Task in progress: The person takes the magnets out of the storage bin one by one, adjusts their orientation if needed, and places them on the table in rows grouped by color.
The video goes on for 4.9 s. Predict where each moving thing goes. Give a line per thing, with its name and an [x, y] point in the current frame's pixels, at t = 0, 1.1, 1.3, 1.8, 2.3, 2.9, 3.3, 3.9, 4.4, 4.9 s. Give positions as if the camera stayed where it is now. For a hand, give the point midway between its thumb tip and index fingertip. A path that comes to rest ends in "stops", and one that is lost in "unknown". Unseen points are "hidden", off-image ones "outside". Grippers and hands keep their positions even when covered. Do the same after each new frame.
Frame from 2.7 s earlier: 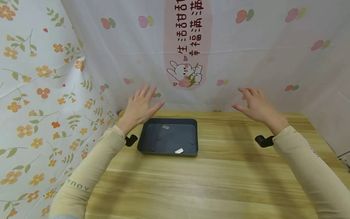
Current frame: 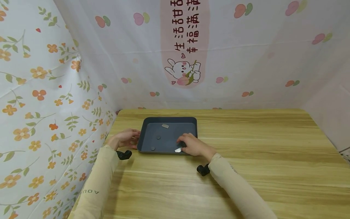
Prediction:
silver rectangular magnet: [178, 150] [178, 149] [179, 149] [178, 150] [178, 149] [178, 149] [179, 148] [178, 148] [178, 146] [178, 142]

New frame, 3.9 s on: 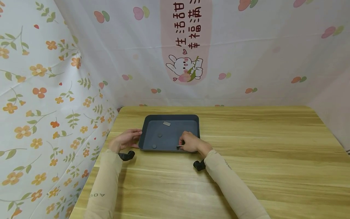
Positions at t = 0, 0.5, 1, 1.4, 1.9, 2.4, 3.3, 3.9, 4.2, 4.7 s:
silver rectangular magnet: [180, 146] [180, 144] [180, 140] [182, 132] [184, 133] [189, 132] [202, 127] [209, 126] [213, 126] [217, 125]
right hand: [182, 149] [181, 146] [180, 142] [182, 135] [184, 135] [189, 134] [201, 129] [209, 128] [213, 127] [216, 126]

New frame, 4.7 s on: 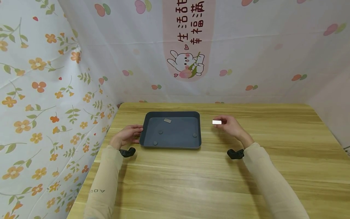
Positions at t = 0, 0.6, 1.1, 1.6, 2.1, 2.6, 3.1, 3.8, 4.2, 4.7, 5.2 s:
right hand: [216, 123] [217, 124] [216, 123] [215, 123] [215, 123] [215, 122] [216, 122] [216, 122] [217, 122] [217, 121] [213, 113]

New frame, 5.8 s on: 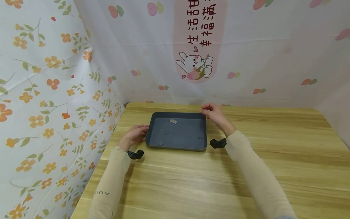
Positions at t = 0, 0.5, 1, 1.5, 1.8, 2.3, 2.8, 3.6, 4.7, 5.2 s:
silver rectangular magnet: [173, 121] [173, 121] [173, 121] [173, 121] [173, 121] [172, 120] [171, 121] [172, 128] stops
right hand: [204, 110] [188, 114] [182, 117] [179, 119] [177, 120] [175, 121] [175, 122] [176, 127] [176, 129] [176, 130]

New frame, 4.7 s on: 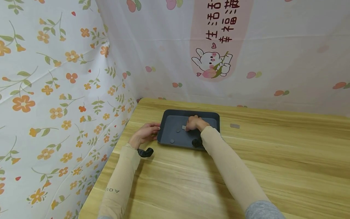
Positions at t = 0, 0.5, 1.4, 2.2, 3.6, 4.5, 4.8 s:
silver rectangular magnet: [185, 127] [184, 128] [184, 128] [186, 126] [197, 113] [209, 110] [215, 111]
right hand: [188, 128] [189, 129] [190, 129] [189, 128] [199, 114] [212, 111] [217, 111]

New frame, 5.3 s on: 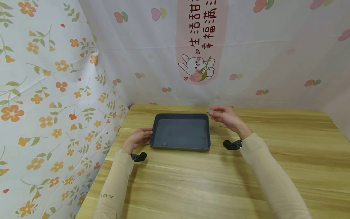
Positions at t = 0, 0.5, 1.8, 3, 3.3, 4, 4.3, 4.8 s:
silver rectangular magnet: [211, 111] [217, 112] [237, 118] [243, 124] stops
right hand: [212, 111] [219, 112] [237, 119] [243, 125] [243, 127] stops

